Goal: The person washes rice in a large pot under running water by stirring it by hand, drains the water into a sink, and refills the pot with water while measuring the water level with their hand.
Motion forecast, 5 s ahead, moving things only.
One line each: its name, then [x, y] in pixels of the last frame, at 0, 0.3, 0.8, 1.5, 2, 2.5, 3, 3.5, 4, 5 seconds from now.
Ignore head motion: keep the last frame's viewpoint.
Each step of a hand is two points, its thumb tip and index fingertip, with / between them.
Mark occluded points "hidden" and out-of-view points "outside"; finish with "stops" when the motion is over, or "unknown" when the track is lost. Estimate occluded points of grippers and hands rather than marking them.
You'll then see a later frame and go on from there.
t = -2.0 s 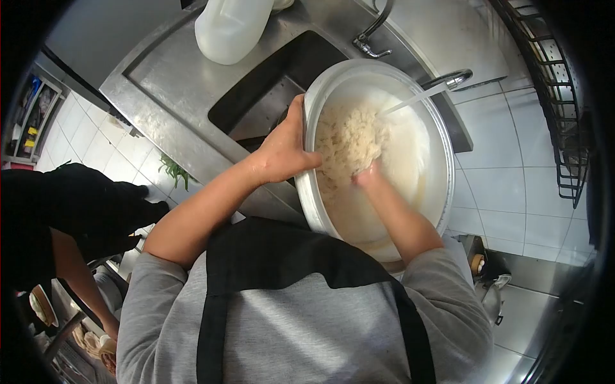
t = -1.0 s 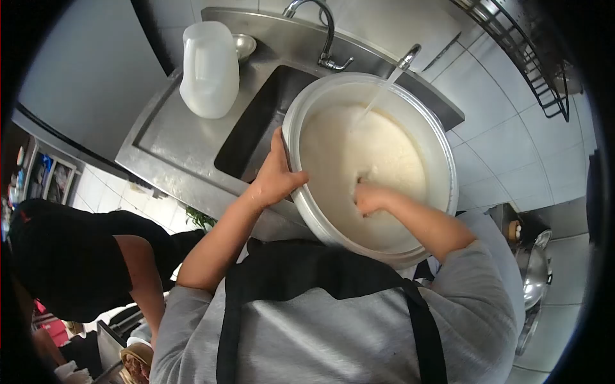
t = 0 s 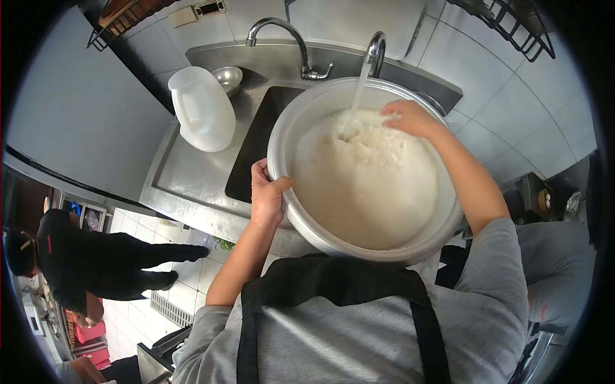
large metal pot of rice: [365, 173] [366, 169] [316, 158] [229, 189] [234, 189] [236, 188] [236, 187] stops
left hand: [293, 180]/[275, 160] [287, 180]/[272, 164] [209, 161]/[200, 148] [106, 179]/[101, 166] [113, 170]/[106, 155] [116, 163]/[109, 149] [119, 156]/[110, 142] [122, 151]/[112, 136] [124, 149]/[113, 134] [129, 143]/[117, 126]
right hand: [387, 127]/[385, 116] [442, 131]/[447, 134] [405, 126]/[402, 130] [324, 140]/[317, 150] [328, 148]/[323, 157] [326, 149]/[320, 155] [326, 151]/[320, 159] [331, 147]/[322, 158] [335, 146]/[322, 155] [336, 150]/[324, 158]

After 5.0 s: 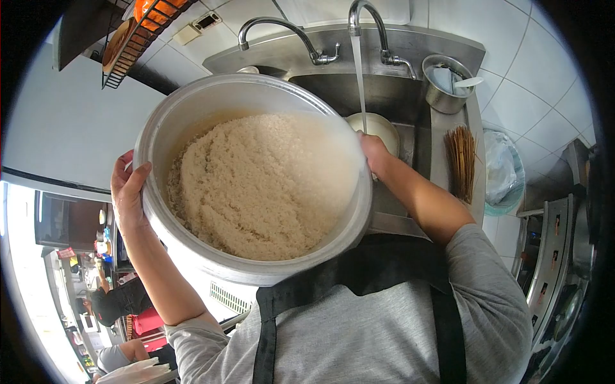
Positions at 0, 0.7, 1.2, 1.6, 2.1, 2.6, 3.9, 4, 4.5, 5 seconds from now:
large metal pot of rice: [253, 177] [254, 176] [253, 176] [294, 169] [387, 143] [374, 150] [389, 155] stops
left hand: [145, 163]/[137, 150] [146, 161]/[138, 149] [146, 160]/[139, 148] [181, 157]/[175, 147] [305, 122]/[294, 114] [299, 142]/[282, 131] [307, 151]/[288, 111] stops
right hand: [357, 130]/[347, 140] [358, 132]/[346, 140] [357, 133]/[346, 141] [402, 120]/[389, 128] [494, 134]/[489, 136] [346, 90]/[345, 93] [387, 114]/[372, 105] [386, 121]/[370, 113] stops

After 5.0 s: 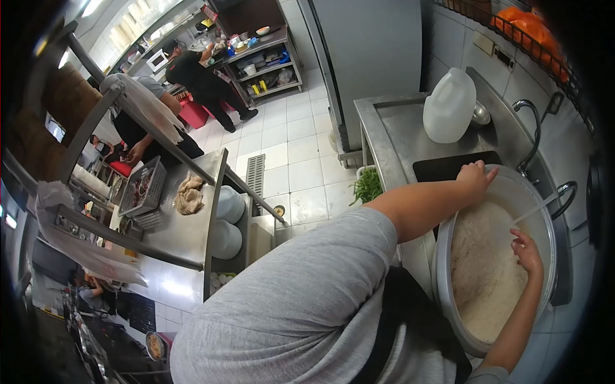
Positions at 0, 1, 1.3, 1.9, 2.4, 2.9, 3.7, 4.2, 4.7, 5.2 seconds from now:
left hand: [474, 196]/[494, 166] [474, 194]/[495, 168] [475, 194]/[495, 168] [476, 194]/[495, 168] [476, 191]/[475, 166] [475, 193]/[475, 170] [474, 191]/[474, 168] [506, 222]/[517, 213] [522, 210]/[528, 205] [488, 185]/[492, 176]
right hand: [514, 246]/[513, 232] [511, 246]/[512, 233] [511, 247]/[512, 233] [511, 247]/[512, 233] [507, 247]/[507, 233] [508, 248]/[508, 235] [507, 248]/[507, 235] [531, 242]/[529, 236] [538, 242]/[535, 242] [529, 207]/[526, 206]

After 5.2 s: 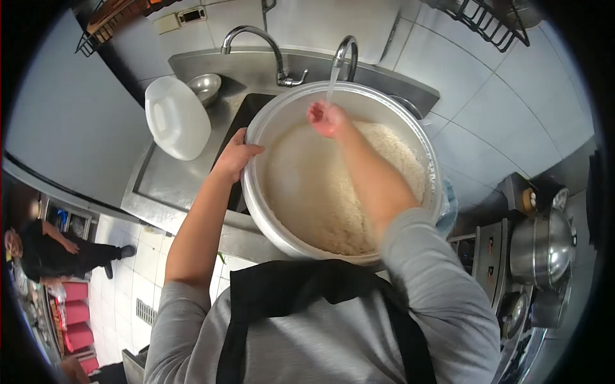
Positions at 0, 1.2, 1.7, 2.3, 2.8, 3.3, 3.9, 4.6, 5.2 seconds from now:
large metal pot of rice: [342, 174] [333, 174] [335, 171] [336, 174] [330, 172] [329, 172] [318, 167] [314, 169] [322, 169]
left hand: [264, 149]/[260, 132] [258, 152]/[255, 131] [258, 154]/[256, 131] [257, 154]/[257, 130] [258, 153]/[255, 130] [257, 153]/[252, 132] [258, 153]/[253, 135] stops
right hand: [319, 101]/[315, 105] [324, 166]/[314, 143] [310, 98]/[308, 106] [408, 210]/[402, 207] [369, 156]/[386, 148] [352, 136]/[344, 155] [298, 184]/[292, 160] [316, 206]/[318, 192] [377, 158]/[382, 168]

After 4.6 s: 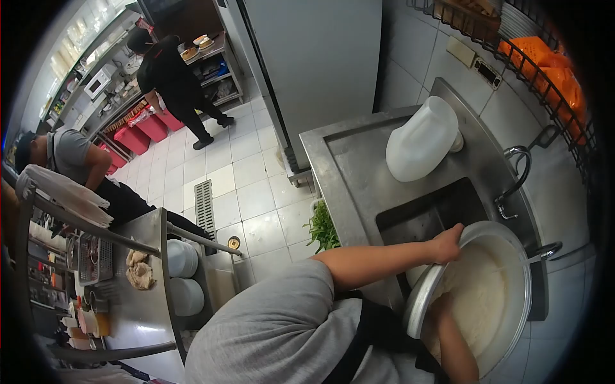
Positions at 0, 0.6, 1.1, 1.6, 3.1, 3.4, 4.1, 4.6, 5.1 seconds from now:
right hand: [423, 305]/[433, 297] [484, 320]/[476, 327] [460, 306]/[447, 298] [473, 266]/[481, 263] [459, 338]/[450, 343] [453, 304]/[441, 300] [458, 281]/[467, 270] [423, 351]/[428, 342] [470, 287]/[471, 288]

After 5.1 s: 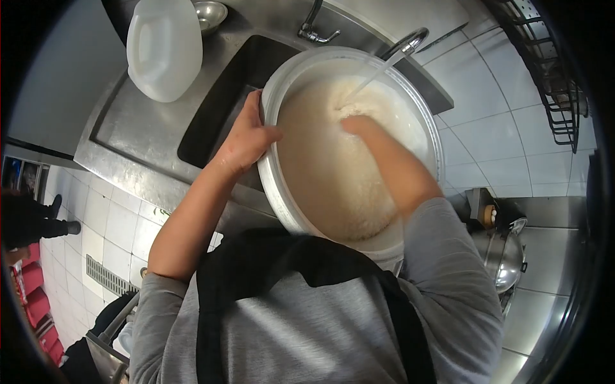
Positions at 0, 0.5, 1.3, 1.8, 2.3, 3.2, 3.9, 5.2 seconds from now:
large metal pot of rice: [352, 156] [345, 156] [345, 153] [334, 163] [341, 153] [344, 155] [343, 157] [357, 160]
left hand: [281, 133]/[275, 93] [282, 136]/[272, 98] [279, 136]/[272, 94] [279, 139]/[267, 105] [283, 138]/[259, 97] [274, 137]/[269, 97] [279, 139]/[269, 102] [281, 140]/[266, 102]
right hand: [338, 126]/[341, 125] [348, 183]/[338, 193] [324, 103]/[334, 96] [361, 201]/[353, 173] [310, 140]/[313, 119] [323, 140]/[300, 140] [320, 152]/[320, 123] [342, 77]/[334, 81]

